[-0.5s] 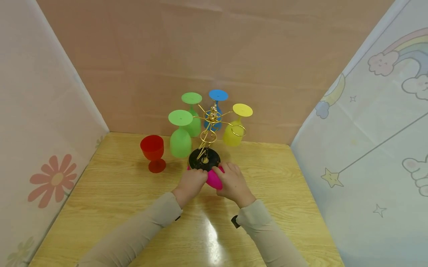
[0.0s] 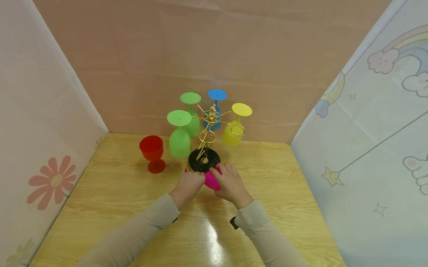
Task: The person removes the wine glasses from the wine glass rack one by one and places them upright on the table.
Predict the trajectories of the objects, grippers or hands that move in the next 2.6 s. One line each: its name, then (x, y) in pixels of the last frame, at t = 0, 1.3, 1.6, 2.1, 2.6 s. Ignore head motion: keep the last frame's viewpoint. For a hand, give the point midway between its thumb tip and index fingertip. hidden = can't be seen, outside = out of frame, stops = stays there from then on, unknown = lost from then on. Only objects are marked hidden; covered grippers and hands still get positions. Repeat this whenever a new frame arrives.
magenta plastic wine glass: (211, 179) (189, 175) (177, 170) (161, 170) hidden
left hand: (203, 182) (177, 180) (166, 178) (159, 177) unknown
right hand: (216, 182) (220, 160) (223, 148) (218, 126) unknown

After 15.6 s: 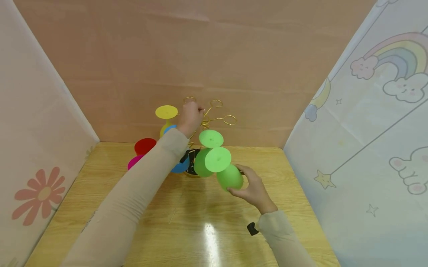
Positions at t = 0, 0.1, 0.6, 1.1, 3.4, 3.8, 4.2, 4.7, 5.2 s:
green plastic wine glass: (227, 173) (225, 173) (222, 179) (216, 179) (210, 186) (208, 187) (208, 187) (205, 189) (200, 191)
right hand: (234, 179) (233, 181) (231, 184) (226, 185) (220, 189) (218, 189) (217, 190) (214, 192) (212, 192)

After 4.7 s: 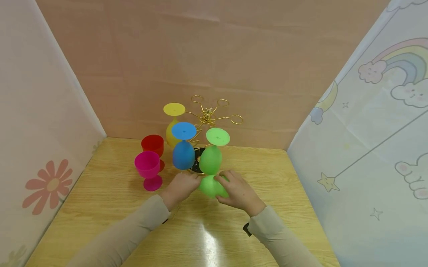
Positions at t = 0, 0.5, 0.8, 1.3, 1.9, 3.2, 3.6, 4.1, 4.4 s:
green plastic wine glass: (210, 186) (204, 188) (196, 190) (182, 188) (168, 188) (148, 190) (145, 190) (143, 190) hidden
left hand: (199, 185) (193, 187) (186, 189) (171, 193) (162, 195) (152, 197) (151, 198) (149, 199) unknown
right hand: (218, 190) (216, 189) (223, 176) (241, 143) (237, 123) (216, 106) (209, 108) (209, 110) unknown

